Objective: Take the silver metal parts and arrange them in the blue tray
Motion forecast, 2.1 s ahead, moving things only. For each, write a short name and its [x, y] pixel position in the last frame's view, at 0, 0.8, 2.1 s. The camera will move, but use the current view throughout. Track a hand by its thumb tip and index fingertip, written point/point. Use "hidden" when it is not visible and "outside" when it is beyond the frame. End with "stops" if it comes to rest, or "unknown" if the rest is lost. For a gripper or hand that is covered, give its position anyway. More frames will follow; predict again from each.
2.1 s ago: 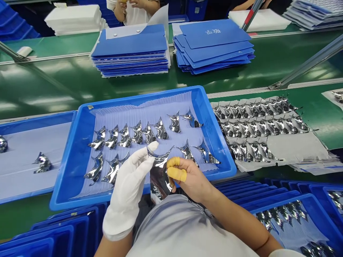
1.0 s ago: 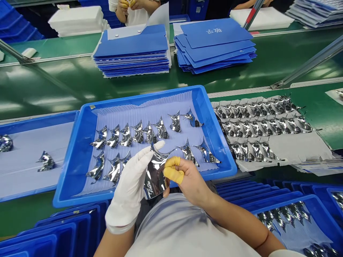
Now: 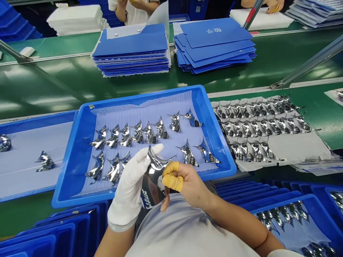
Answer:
curved silver metal part: [155, 178] [151, 172] [149, 176]
left hand: [146, 158]/[154, 147] [146, 172]/[143, 157] [142, 182]/[144, 165]

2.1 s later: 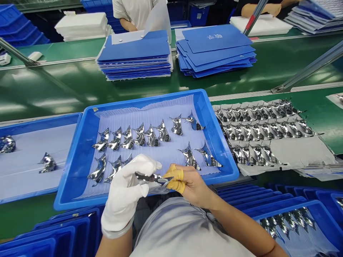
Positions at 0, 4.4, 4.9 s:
curved silver metal part: [153, 179] [144, 169] [144, 169]
left hand: [146, 185]/[147, 169] [93, 153]/[93, 154] [110, 136]/[107, 132]
right hand: [167, 185]/[163, 190] [184, 154]/[182, 157] [186, 154]/[183, 157]

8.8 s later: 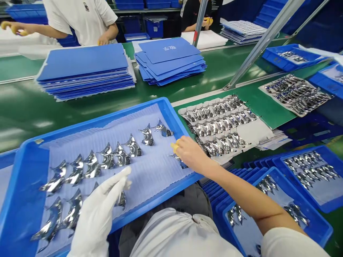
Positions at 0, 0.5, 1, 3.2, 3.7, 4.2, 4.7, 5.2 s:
curved silver metal part: [181, 158] [140, 183] [122, 202] [117, 208] [120, 211] [117, 213] [114, 206] [116, 204]
left hand: [125, 181]/[126, 172] [139, 183]/[141, 165] [121, 180]/[128, 175] unknown
right hand: [179, 148]/[176, 147] [155, 178]/[146, 182] [137, 202]/[137, 209] [129, 197]/[138, 203] [123, 209]/[134, 209] [118, 213]/[131, 211] [126, 202]/[135, 206] [127, 201]/[135, 206]

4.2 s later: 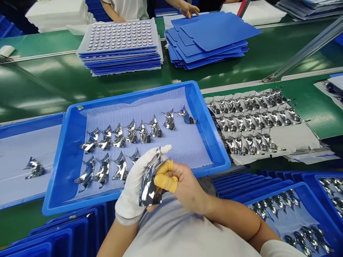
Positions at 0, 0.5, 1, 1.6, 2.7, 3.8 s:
curved silver metal part: [151, 181] [150, 174] [152, 172] [146, 173] [141, 161] [153, 162]
left hand: [153, 159]/[161, 150] [140, 172]/[137, 158] [140, 176]/[135, 162] [136, 170]/[131, 154] [82, 168]/[86, 159] [103, 180]/[94, 176]
right hand: [151, 181]/[159, 183] [156, 174]/[160, 179] [157, 173]/[159, 180] [158, 180]/[149, 178] [143, 161]/[147, 165] [151, 155]/[154, 158]

